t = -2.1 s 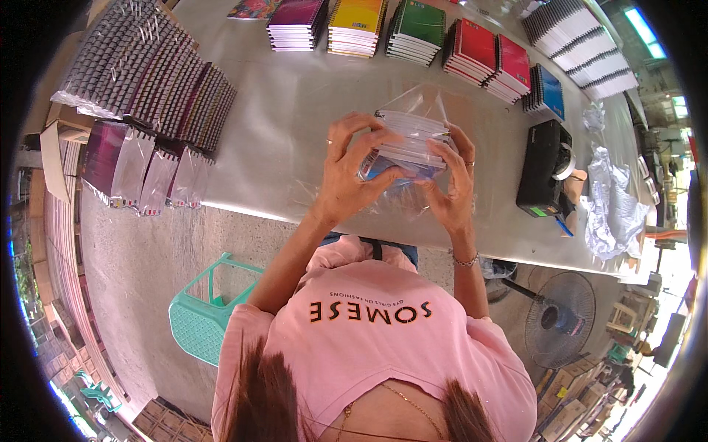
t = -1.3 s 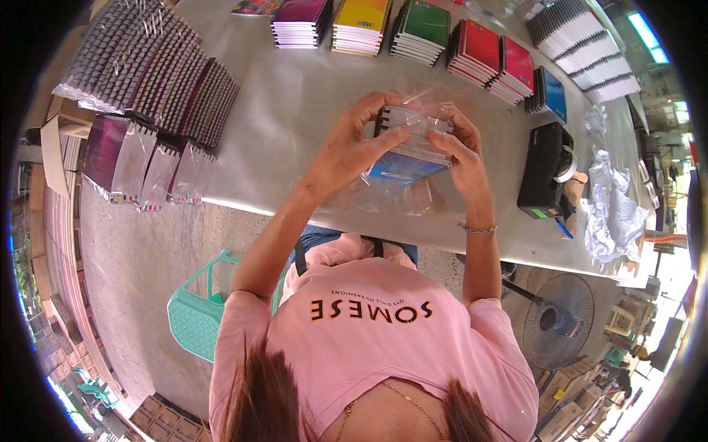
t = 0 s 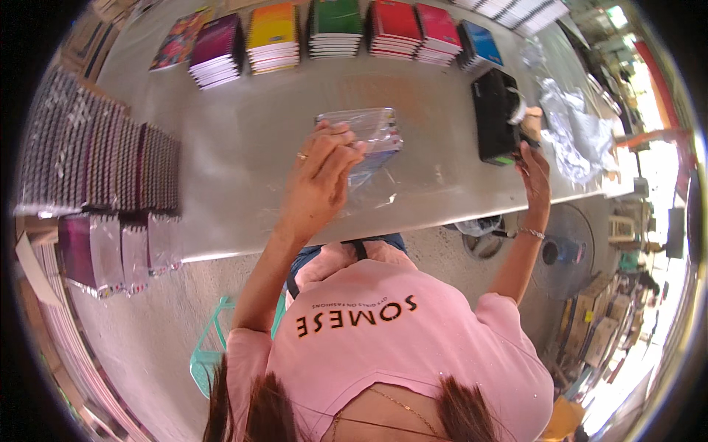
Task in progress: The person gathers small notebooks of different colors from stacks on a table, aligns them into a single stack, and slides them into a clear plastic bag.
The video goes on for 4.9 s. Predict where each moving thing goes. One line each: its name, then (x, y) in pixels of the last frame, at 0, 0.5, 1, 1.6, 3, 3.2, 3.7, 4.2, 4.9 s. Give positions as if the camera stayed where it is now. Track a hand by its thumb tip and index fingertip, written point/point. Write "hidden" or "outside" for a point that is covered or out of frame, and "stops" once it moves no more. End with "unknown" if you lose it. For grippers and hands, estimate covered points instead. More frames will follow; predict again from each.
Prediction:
left hand: (352, 156)/(361, 150) (349, 155)/(361, 148) (347, 166)/(361, 159) (347, 176)/(366, 148) (343, 176)/(334, 115) (330, 158)/(334, 133) (315, 150)/(279, 85) (345, 160)/(338, 124) (349, 154)/(340, 136)
right hand: (526, 142)/(518, 144) (525, 171)/(518, 173) (433, 159)/(427, 167) (371, 153)/(376, 166) (381, 164)/(383, 109) (414, 140)/(422, 116) (438, 114)/(443, 78) (360, 169)/(382, 108) (357, 157)/(365, 129)

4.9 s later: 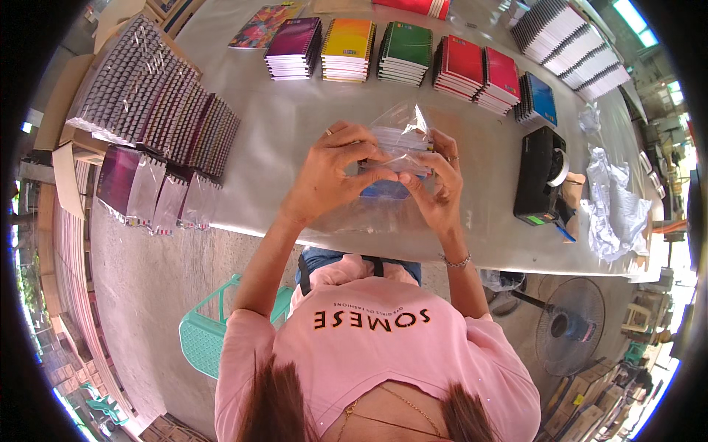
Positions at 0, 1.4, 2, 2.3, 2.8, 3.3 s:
left hand: (387, 176)/(383, 158) (387, 149)/(397, 142) (386, 182)/(396, 174) (387, 178)/(402, 175) (389, 176)/(395, 172) (389, 187)/(396, 188)
right hand: (395, 180)/(408, 157) (401, 183)/(405, 145) (432, 176)/(436, 158) (563, 207)/(555, 211) (564, 220)/(558, 222) (510, 215)/(502, 219)

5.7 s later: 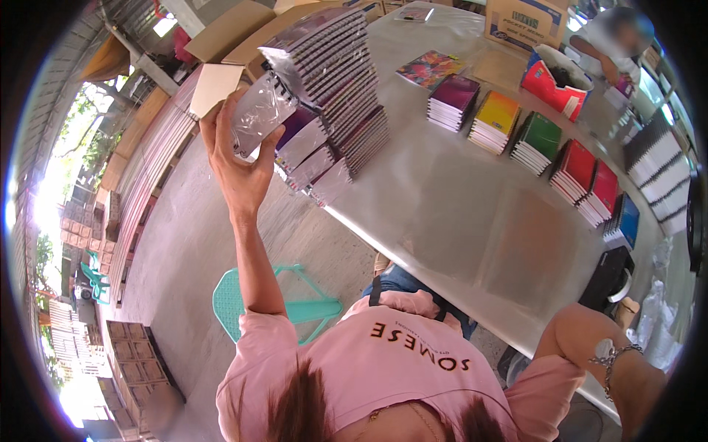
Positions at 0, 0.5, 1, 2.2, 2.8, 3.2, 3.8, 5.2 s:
plastic-wrapped pack of notebooks: (261, 114) (287, 113) (292, 112) (286, 119) stops
blue spiral notebook: (628, 219) (628, 219) (628, 219) (628, 219) (628, 219) (626, 220) (574, 172) hidden
pink spiral notebook: (605, 188) (605, 188) (605, 188) (605, 188) (605, 188) (605, 188) (605, 188) (491, 212)
left hand: (281, 129)/(245, 93) (306, 150)/(295, 109) (321, 144)/(298, 111) (196, 396)/(138, 387) (480, 296)/(489, 292) (493, 242)/(495, 239) (563, 178)/(560, 166) (500, 201)/(505, 201)

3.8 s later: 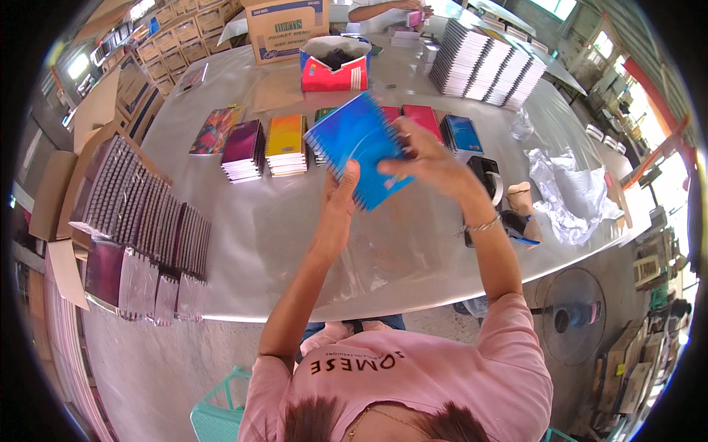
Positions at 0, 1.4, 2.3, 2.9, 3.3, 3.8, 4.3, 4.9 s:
pink spiral notebook: (424, 119) (332, 219) (323, 229) (308, 241) hidden hidden hidden hidden
red spiral notebook: (391, 114) (391, 114) (318, 212) (312, 223) (316, 224) (292, 224) (279, 222) (291, 224)
green spiral notebook: (324, 114) (324, 114) (324, 114) (308, 223) (289, 245) (271, 248) (259, 250) (284, 277)
yellow spiral notebook: (287, 135) (287, 135) (287, 135) (287, 135) (287, 135) (289, 133) (268, 149) (267, 249)
left hand: (355, 162)/(355, 148) (322, 216)/(330, 210) (306, 220)/(314, 212) (264, 222)/(302, 214) (293, 231)/(304, 226) (269, 237)/(279, 227) (246, 235)/(270, 225) (262, 243)/(276, 229)
right hand: (378, 169)/(377, 137) (386, 140)/(387, 115) (333, 154)/(328, 135) (332, 186)/(318, 173) (290, 147)/(290, 126) (292, 135)/(303, 106) (276, 145)/(284, 101) (342, 147)/(333, 129)

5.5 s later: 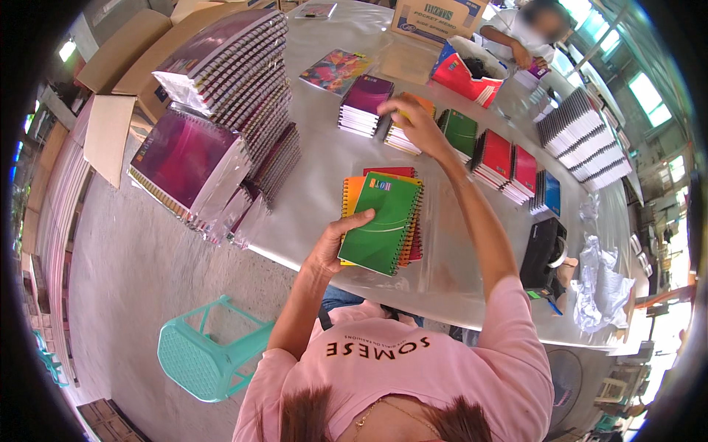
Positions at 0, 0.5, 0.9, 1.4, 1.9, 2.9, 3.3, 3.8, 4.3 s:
blue spiral notebook: hidden hidden hidden hidden (430, 252) (428, 272) stops
pink spiral notebook: hidden hidden hidden hidden (430, 236) (430, 263) (429, 268) (429, 270) (434, 266)
red spiral notebook: (398, 210) (371, 207) (390, 214) (412, 222) (431, 229) (431, 256) (430, 262) (430, 263) (435, 260)
green spiral notebook: hidden hidden hidden hidden (433, 223) (435, 249) (434, 254) (433, 256) (438, 252)
yellow spiral notebook: (365, 218) (336, 215) (390, 242) (425, 230) (451, 220) (449, 239) stops
green spiral notebook: (381, 223) (357, 215) (381, 266) (460, 237) (438, 212) (441, 235) stops
purple spiral notebook: (368, 94) (378, 139) (402, 237) (465, 226) (437, 207) (442, 228) stops
left hand: (367, 209)/(382, 209) (319, 192)/(358, 194) (376, 228)/(390, 231) (402, 259)/(429, 223) (428, 262)/(409, 215) (413, 268)/(408, 212) (411, 272)/(410, 219) stops
right hand: (385, 126)/(382, 108) (409, 149)/(401, 130) (460, 234)/(444, 204) (442, 274)/(463, 243) (422, 264)/(445, 225) (429, 278)/(452, 241) (423, 282)/(449, 246) (442, 289)/(451, 245) (435, 280)/(463, 230)

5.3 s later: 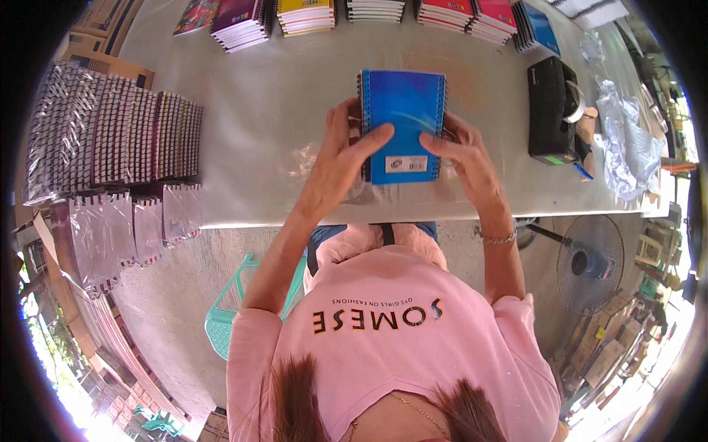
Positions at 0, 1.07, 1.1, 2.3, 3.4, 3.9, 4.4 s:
blue spiral notebook: (403, 126) (390, 118) stops
left hand: (389, 127)/(365, 104) (377, 118)/(356, 103) (379, 118)/(357, 103) (301, 138)/(298, 124) (323, 124)/(323, 94) (321, 109)/(329, 84) (316, 111)/(328, 94)
right hand: (423, 139)/(417, 113) (409, 121)/(407, 120) (411, 121)/(407, 119) (481, 141)/(487, 138) (468, 123)/(472, 120) (473, 113)/(472, 103) (463, 115)/(469, 112)

